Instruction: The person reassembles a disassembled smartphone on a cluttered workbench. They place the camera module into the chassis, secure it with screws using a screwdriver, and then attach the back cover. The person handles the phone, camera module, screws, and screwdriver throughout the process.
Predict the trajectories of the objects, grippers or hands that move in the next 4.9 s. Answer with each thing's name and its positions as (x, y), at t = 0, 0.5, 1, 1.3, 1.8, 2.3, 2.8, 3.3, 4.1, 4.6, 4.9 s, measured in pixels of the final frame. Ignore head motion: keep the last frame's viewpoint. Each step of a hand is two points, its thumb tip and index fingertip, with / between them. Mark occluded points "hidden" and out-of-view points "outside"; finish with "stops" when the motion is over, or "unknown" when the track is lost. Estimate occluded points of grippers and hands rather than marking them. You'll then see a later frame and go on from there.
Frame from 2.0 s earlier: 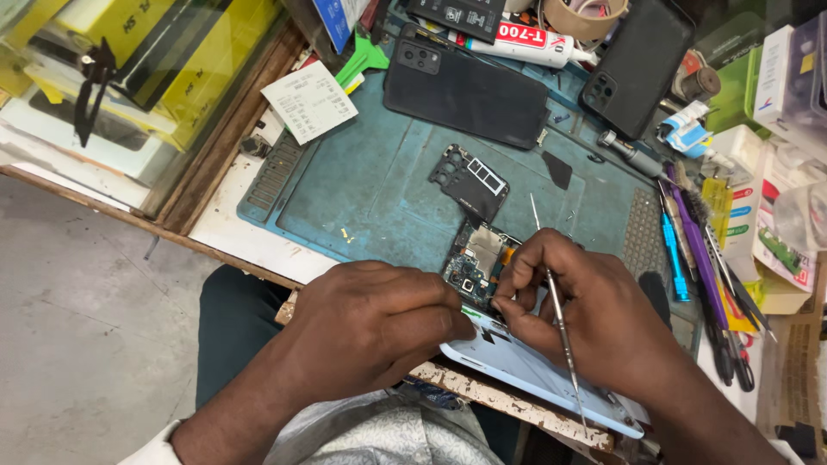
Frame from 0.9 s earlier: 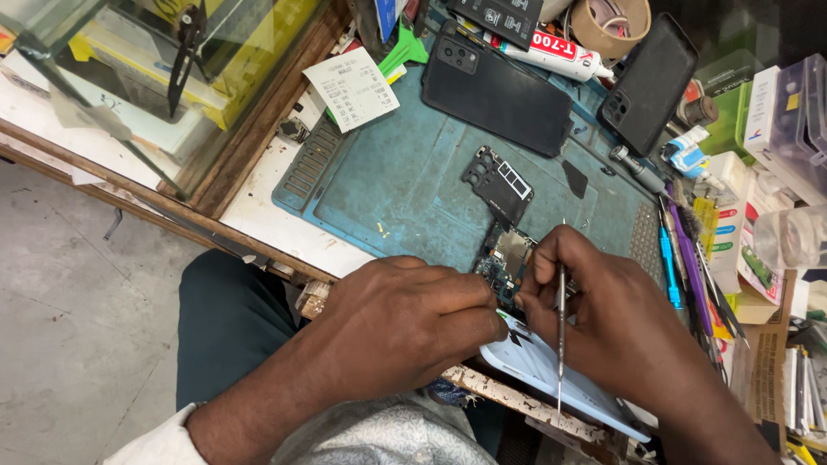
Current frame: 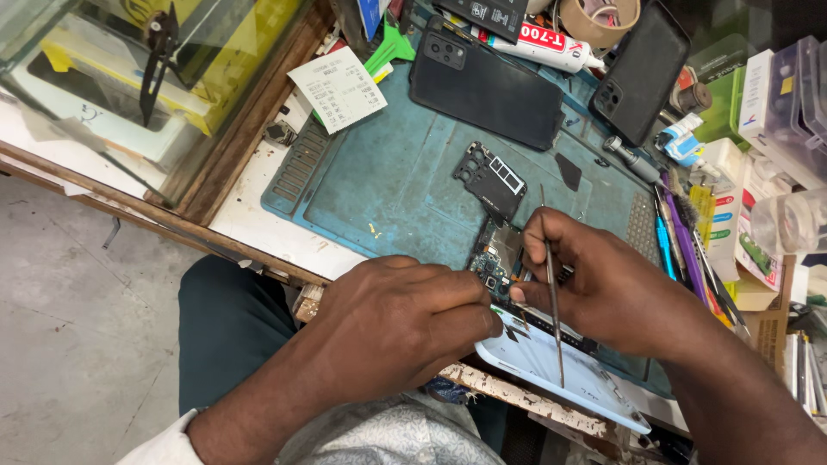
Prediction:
light blue phone back cover: (558, 369) (558, 369) (561, 369) (559, 369) (560, 371) (559, 371) (560, 369) (541, 360) (545, 343) stops
thin metal pry tool: (552, 287) (548, 285) (546, 285) (550, 285) (551, 286) (540, 284) (702, 285) (656, 407) (639, 413) (649, 411) (649, 419)
left hand: (477, 344)/(486, 330) (475, 348)/(485, 331) (476, 345)/(483, 330) (475, 341)/(481, 329) (478, 344)/(483, 329) (474, 343)/(485, 330) (465, 336)/(479, 327) (457, 346)/(478, 318) (464, 324)/(500, 303) (457, 312)/(502, 300) (465, 316)/(504, 303)
right hand: (512, 296)/(535, 272) (511, 301)/(534, 275) (506, 299)/(531, 265) (512, 297)/(536, 270) (512, 298)/(535, 273) (508, 297)/(528, 265) (639, 244)/(654, 244) (597, 455)/(641, 396) (585, 408)/(636, 400) (594, 401)/(635, 390) (592, 409)/(639, 397)

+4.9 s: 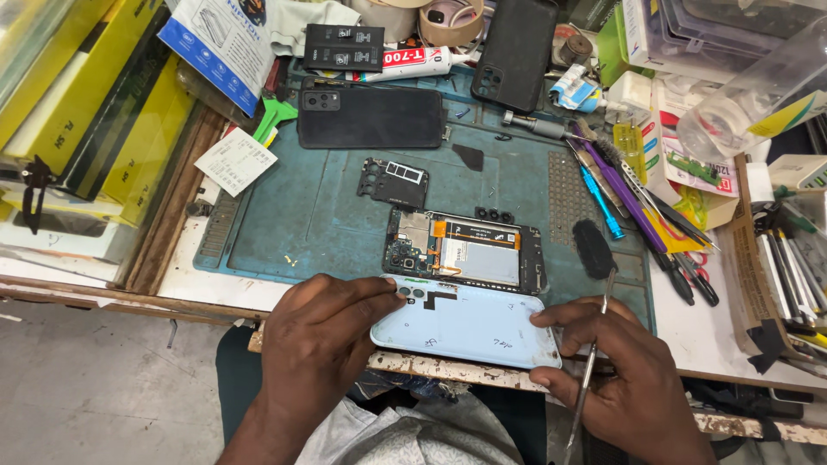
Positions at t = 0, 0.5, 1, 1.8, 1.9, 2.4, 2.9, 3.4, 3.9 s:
thin metal pry tool: (588, 372) (638, 316) (595, 223) (608, 276) stops
black motherboard cover plate: (394, 182) (394, 182) (394, 182) (394, 182) (394, 182) (397, 175) (395, 178) (400, 172) (405, 164)
white SIM card tray: (404, 172) (404, 172) (404, 172) (404, 172) (404, 172) (404, 172) (404, 172) (414, 153) (417, 147)
left hand: (371, 322)/(395, 300) (396, 366)/(394, 306) (406, 377)/(397, 311) (387, 334)/(380, 293) (358, 275)/(365, 249) (375, 197)/(391, 138) (371, 199)/(392, 148) (379, 183)/(388, 164) (390, 180)/(385, 151)
right hand: (533, 377)/(572, 352) (602, 308)/(614, 286) (612, 221)/(577, 195) (541, 204)/(531, 189) (537, 198)/(533, 187) (530, 201)/(530, 188) stops

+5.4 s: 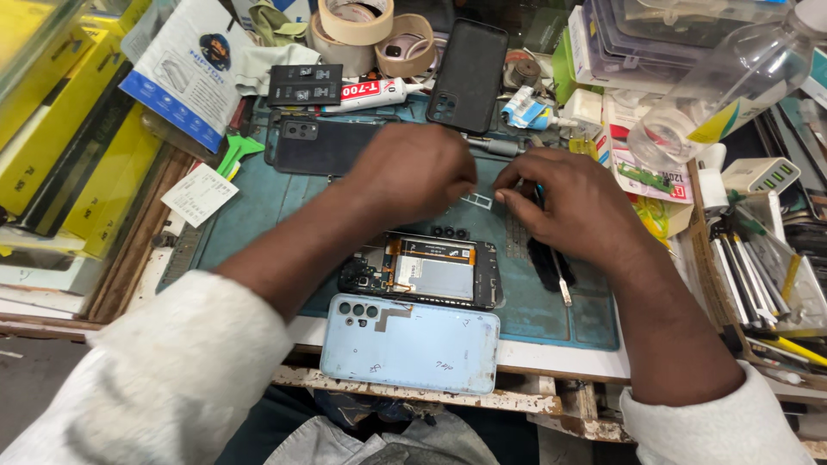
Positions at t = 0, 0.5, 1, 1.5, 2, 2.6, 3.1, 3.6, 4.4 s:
black motherboard cover plate: hidden (364, 191) (362, 191) (400, 179) (415, 188) (358, 241) (362, 262) (358, 261) (348, 262)
left hand: (465, 192)/(463, 184) (345, 214)/(347, 187) (354, 198)/(351, 190) (391, 180)/(386, 169) (373, 201)/(365, 192) (339, 321)/(328, 304) (337, 324)/(323, 305) (335, 320)/(332, 296) (330, 310)/(327, 296)
right hand: (501, 200)/(506, 188) (492, 208)/(489, 201) (487, 207)/(488, 198) (461, 212)/(450, 176) (444, 172)/(445, 154) (386, 224)/(375, 188) (382, 249)/(366, 222) (376, 278)/(354, 221) (373, 284)/(347, 223)

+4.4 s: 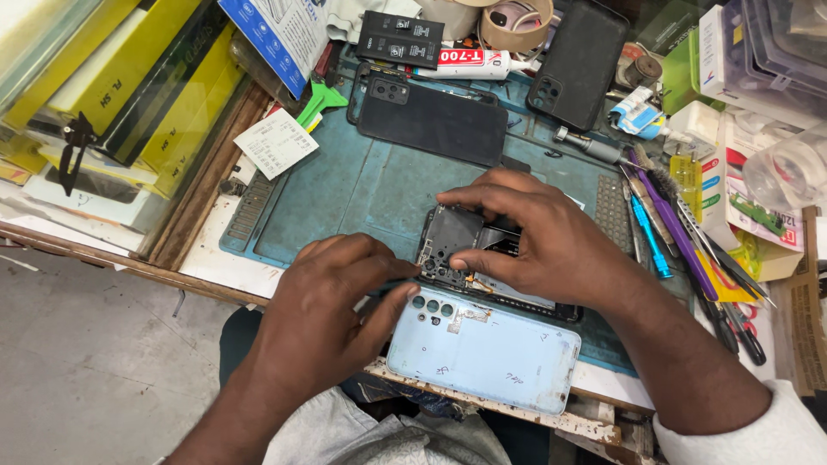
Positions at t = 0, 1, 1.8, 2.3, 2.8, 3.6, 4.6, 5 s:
black motherboard cover plate: (450, 245) (445, 246) (444, 248) (445, 249) (446, 250) (448, 244) (454, 245) (465, 258)
left hand: (410, 291)/(408, 275) (402, 267)/(414, 236) (413, 274)/(419, 225) (419, 283)/(427, 211) (424, 285)/(422, 220) (429, 277)/(434, 209) (432, 279)/(447, 212) (444, 282)/(486, 240)
right hand: (456, 272)/(442, 200) (449, 274)/(436, 203) (449, 275)/(431, 205) (450, 274)/(441, 209) (458, 276)/(457, 217) (453, 296)/(454, 222) (537, 216)/(518, 206) (570, 220)/(565, 207)

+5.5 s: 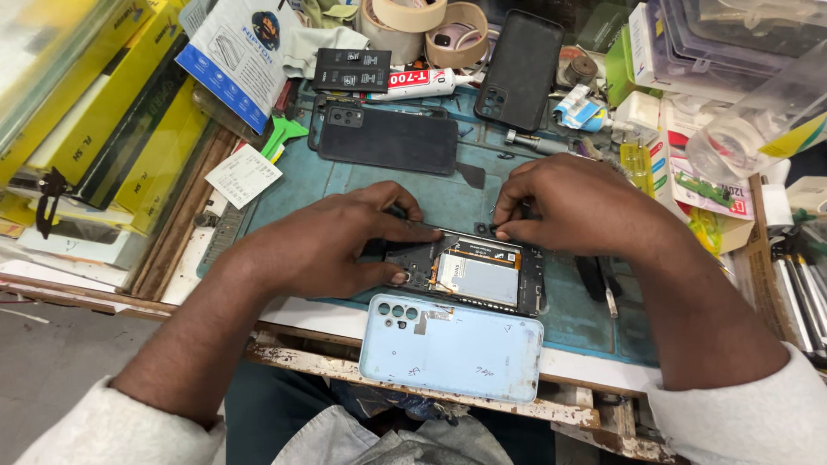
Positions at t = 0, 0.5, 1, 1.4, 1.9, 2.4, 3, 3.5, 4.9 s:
black triple camera lens piece: (487, 230) (488, 226) (485, 206) (477, 215) (465, 210) (449, 217) stops
left hand: (403, 282)/(446, 235) (411, 275)/(431, 247) (407, 290)/(432, 246) (408, 285)/(425, 253) (406, 291)/(426, 238) (412, 291)/(426, 232) (410, 278)/(422, 226) (404, 252)/(418, 218) (349, 267)/(352, 250)
right hand: (500, 240)/(504, 222) (497, 237)/(508, 227) (497, 217)/(501, 210) (494, 222)/(491, 210) (482, 215)/(471, 201) (545, 164)/(540, 150) (665, 188)/(655, 175) (665, 183)/(663, 166) (681, 195)/(676, 175)

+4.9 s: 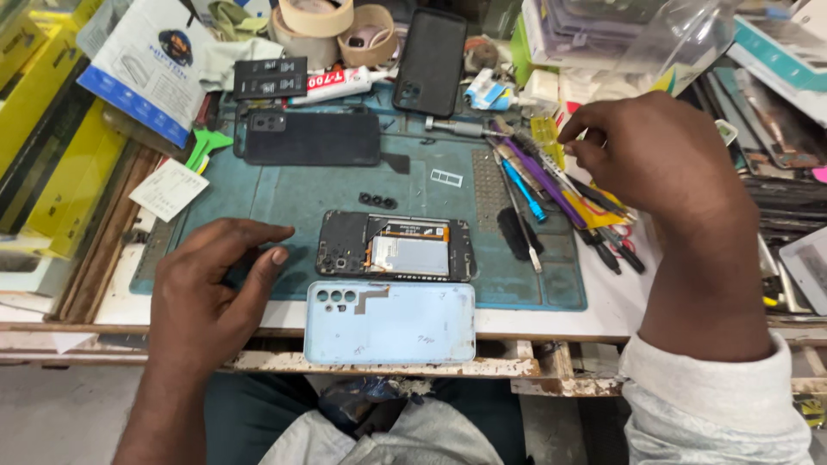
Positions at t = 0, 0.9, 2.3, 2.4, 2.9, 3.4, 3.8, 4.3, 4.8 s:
gray precision screwdriver: (456, 127) (456, 127) (478, 137) (476, 144) (486, 124) (472, 138) stops
left hand: (285, 252)/(287, 236) (290, 254)/(291, 241) (353, 107)/(351, 99) (347, 103)/(345, 95) (385, 174)/(400, 149) (405, 201)/(428, 174) (410, 199)/(422, 182) (409, 187)/(413, 179) (407, 183)/(415, 177)
right hand: (582, 149)/(576, 133) (513, 156)/(512, 141) (464, 172)/(464, 94) (463, 177)/(460, 101) (465, 145)/(494, 73) (456, 155)/(485, 94) (459, 151)/(488, 90) (459, 147)/(493, 94) (456, 157)/(487, 103)

